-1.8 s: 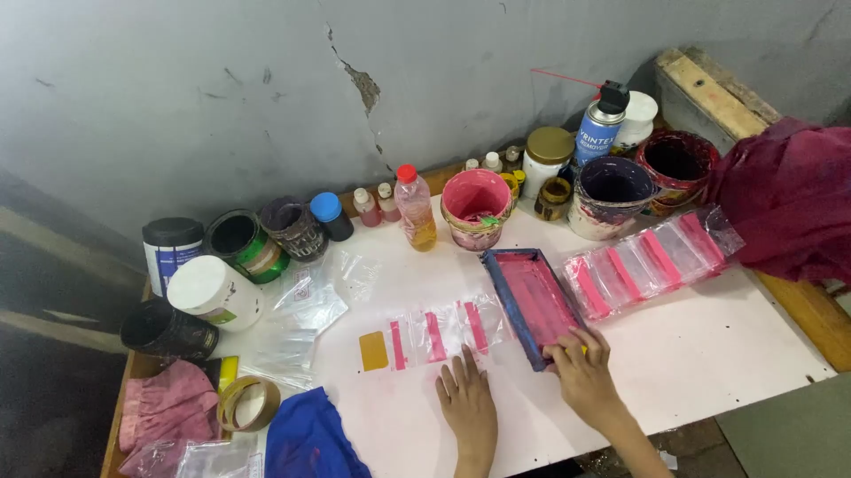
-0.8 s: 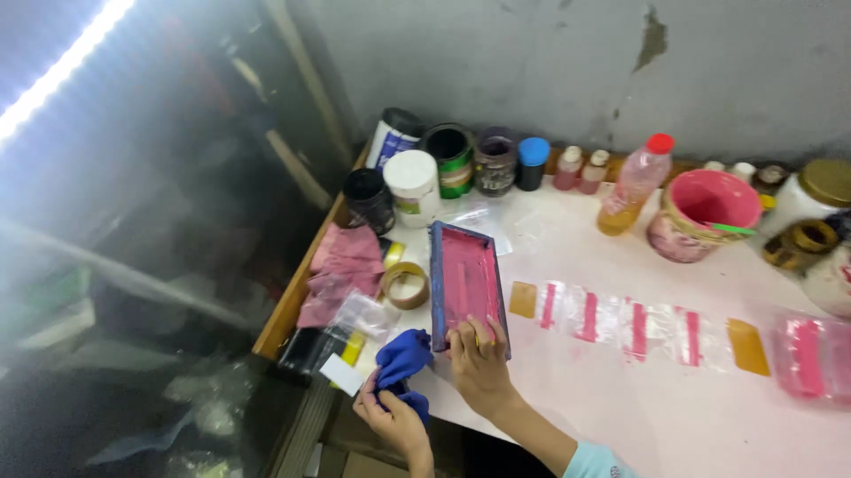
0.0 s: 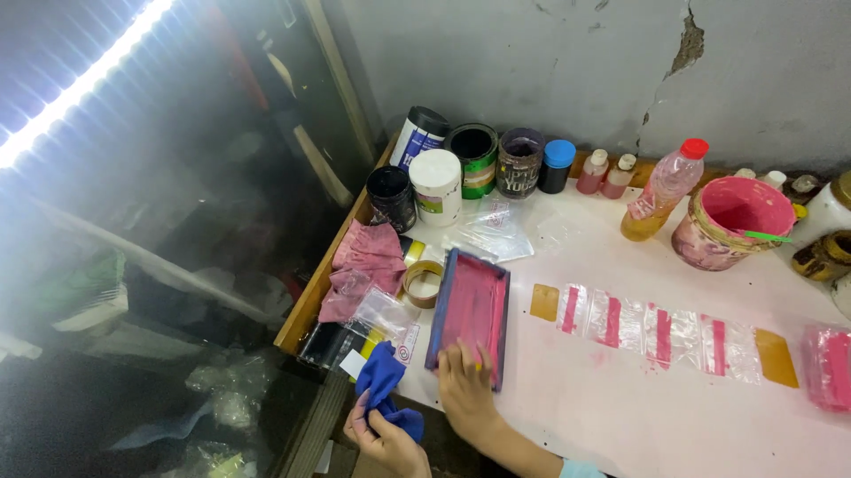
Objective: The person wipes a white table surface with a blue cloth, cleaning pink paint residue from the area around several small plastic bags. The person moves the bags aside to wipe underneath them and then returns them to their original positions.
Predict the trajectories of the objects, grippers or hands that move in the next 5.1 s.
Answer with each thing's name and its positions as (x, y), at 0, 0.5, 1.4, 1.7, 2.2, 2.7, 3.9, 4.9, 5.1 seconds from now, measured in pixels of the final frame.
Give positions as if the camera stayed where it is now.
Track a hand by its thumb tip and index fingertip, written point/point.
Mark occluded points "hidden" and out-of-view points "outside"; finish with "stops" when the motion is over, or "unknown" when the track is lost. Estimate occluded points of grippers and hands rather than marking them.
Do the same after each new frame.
blue cloth: (384, 386) (393, 388) (712, 431) (647, 397) (674, 404) (763, 423) (748, 380) (779, 429) (732, 404)
left hand: (369, 408)/(368, 395) (379, 410)/(375, 396) (611, 392)/(602, 374) (606, 371)/(621, 349) (640, 353)/(659, 351) (691, 354)/(718, 341) (717, 328)/(713, 331) (646, 304)/(666, 294) (620, 334)/(640, 319)
right hand: (439, 369)/(444, 358) (423, 356)/(439, 340) (682, 458)/(705, 442) (642, 427)/(635, 391) (660, 424)/(657, 405) (752, 379)/(740, 365) (728, 377)/(731, 377) (751, 386)/(749, 382) (703, 394)/(700, 395)

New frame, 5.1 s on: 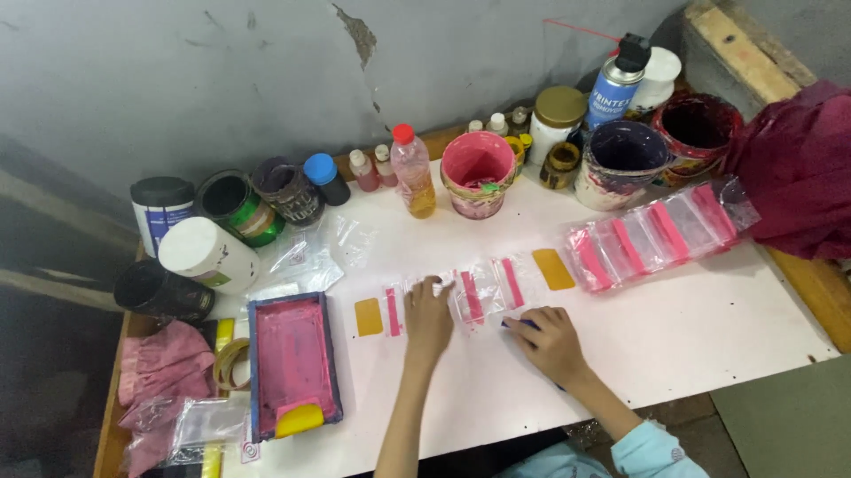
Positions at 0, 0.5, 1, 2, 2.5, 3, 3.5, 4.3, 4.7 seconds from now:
blue cloth: (532, 328) (491, 264) (492, 271) (486, 271) (488, 274) (530, 280) (519, 296) (529, 295) (526, 293)
left hand: (440, 310)/(451, 287) (449, 283)/(465, 269) (450, 274)/(467, 271) (448, 266)/(458, 269) (468, 265)/(462, 262) (459, 257)/(459, 253) (460, 259)/(461, 254) (462, 260)/(461, 254) (459, 255)/(453, 248)
right hand: (513, 329)/(513, 331) (482, 269)/(475, 267) (484, 276)/(477, 279) (486, 279)/(490, 284) (487, 281)/(489, 289) (482, 273)/(486, 284) (484, 273)/(487, 282) (494, 275)/(490, 283) (493, 273)/(488, 278)

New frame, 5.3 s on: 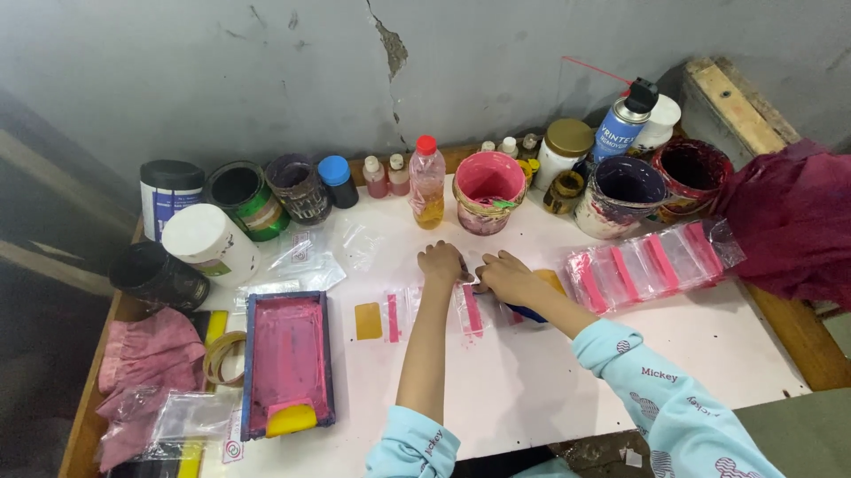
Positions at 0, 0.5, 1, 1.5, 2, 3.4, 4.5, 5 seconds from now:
blue cloth: (525, 312) (527, 313) (529, 315) (532, 319) (533, 322) (572, 364) (544, 397) (533, 319)
left hand: (462, 270)/(454, 259) (462, 267)/(456, 260) (463, 270)/(461, 265) (468, 275)/(463, 268) (469, 276)/(463, 267) (464, 264)/(452, 255) (530, 386)/(534, 378) (475, 337)/(485, 326)
right hand: (489, 286)/(489, 299) (491, 291)/(489, 304) (495, 295)/(491, 309) (496, 300)/(490, 316) (501, 317)/(491, 322) (564, 337)/(558, 316) (530, 405)/(527, 370) (528, 325)/(530, 317)

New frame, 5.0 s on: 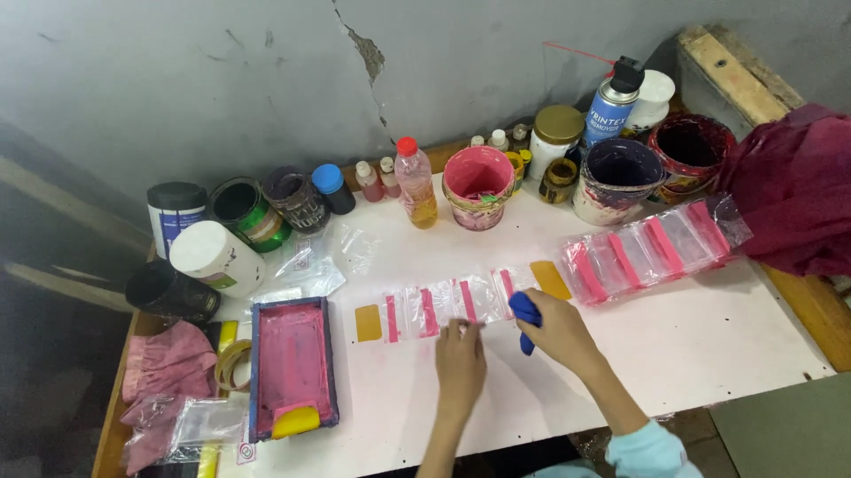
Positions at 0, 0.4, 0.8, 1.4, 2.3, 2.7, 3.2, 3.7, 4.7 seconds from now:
blue cloth: (525, 315) (503, 305) (508, 286) (506, 300) (528, 320) (513, 294) (544, 323) (544, 326) (484, 360)
left hand: (471, 335)/(481, 324) (469, 290)/(478, 282) (476, 277)/(473, 278) (482, 273)/(468, 279) (482, 273)/(472, 272) (481, 271)/(472, 272) (481, 272)/(470, 275) (480, 273)/(469, 277) (471, 276)/(481, 279)
right hand: (520, 320)/(522, 313) (492, 321)/(496, 299) (499, 307)/(494, 298) (506, 311)/(501, 304) (532, 328)/(516, 327) (512, 306)/(506, 302) (544, 348)/(533, 328) (531, 348)/(537, 320) (497, 391)/(487, 380)

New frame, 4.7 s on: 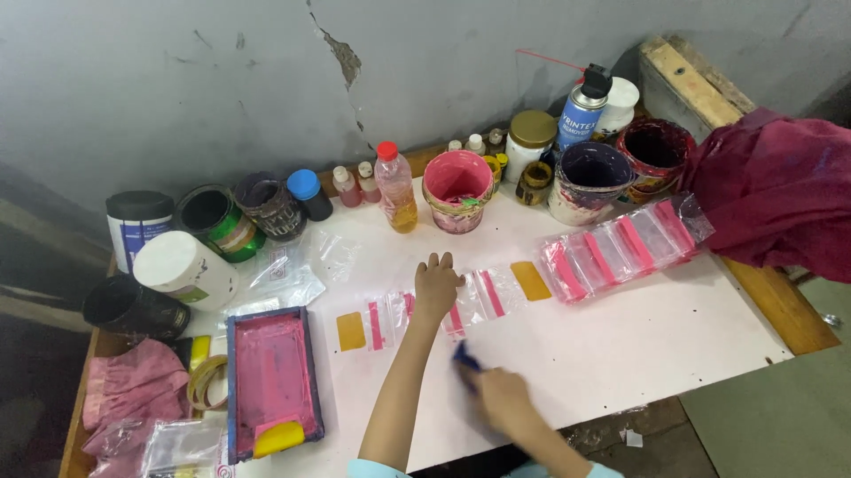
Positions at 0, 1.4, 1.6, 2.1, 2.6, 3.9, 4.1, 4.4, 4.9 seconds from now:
blue cloth: (468, 362) (511, 267) (507, 259) (504, 248) (501, 250) (502, 241) (447, 263) (446, 278) (448, 289)
left hand: (452, 280)/(462, 282) (484, 343)/(482, 311) (484, 346)/(482, 313) (484, 346)/(483, 316) (488, 345)/(484, 315) (489, 346)/(486, 314) (490, 345)/(484, 312) (490, 344)/(486, 316) (482, 349)/(449, 326)
right hand: (483, 393)/(472, 383) (483, 282)/(474, 291) (477, 273)/(474, 282) (476, 258)/(469, 268) (466, 272)/(467, 271) (478, 260)/(470, 261) (446, 270)/(439, 267) (441, 284)/(431, 290) (443, 301)/(433, 307)

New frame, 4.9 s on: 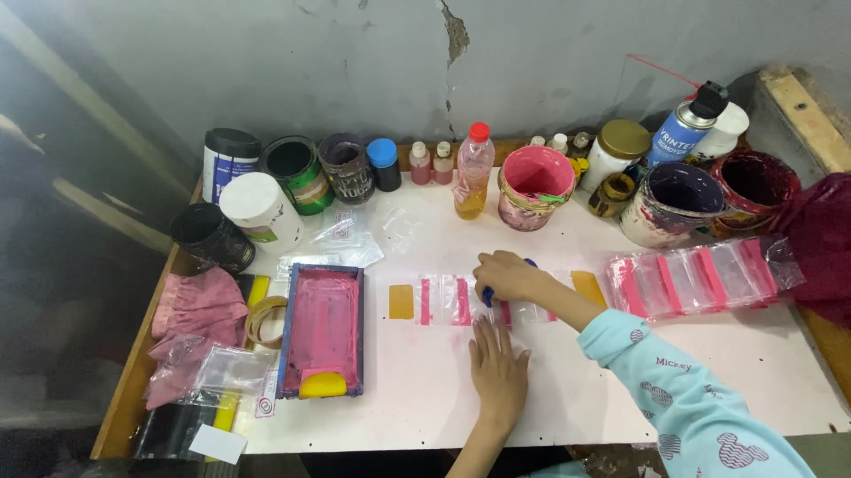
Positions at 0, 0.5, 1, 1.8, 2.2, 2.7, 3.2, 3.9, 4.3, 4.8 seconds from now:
blue cloth: (504, 284) (506, 287) (516, 253) (508, 267) (506, 324) (515, 348) (527, 363) (549, 366) (529, 367) (523, 366)
left hand: (526, 351)/(498, 320) (522, 350)/(490, 318) (522, 352)/(492, 321) (500, 351)/(477, 319) (473, 293)/(482, 283) (474, 291)/(484, 283) (470, 293)/(482, 283) (484, 300)/(482, 286) (487, 321)/(487, 316) (489, 314)/(488, 314)
right hand: (496, 295)/(485, 299) (501, 299)/(491, 307) (499, 279)/(486, 280) (494, 268)/(489, 269) (492, 306)/(493, 305) (494, 327)/(494, 320) (526, 354)/(517, 339) (532, 347)/(530, 335) (502, 368)/(507, 341) (492, 349)/(485, 345)

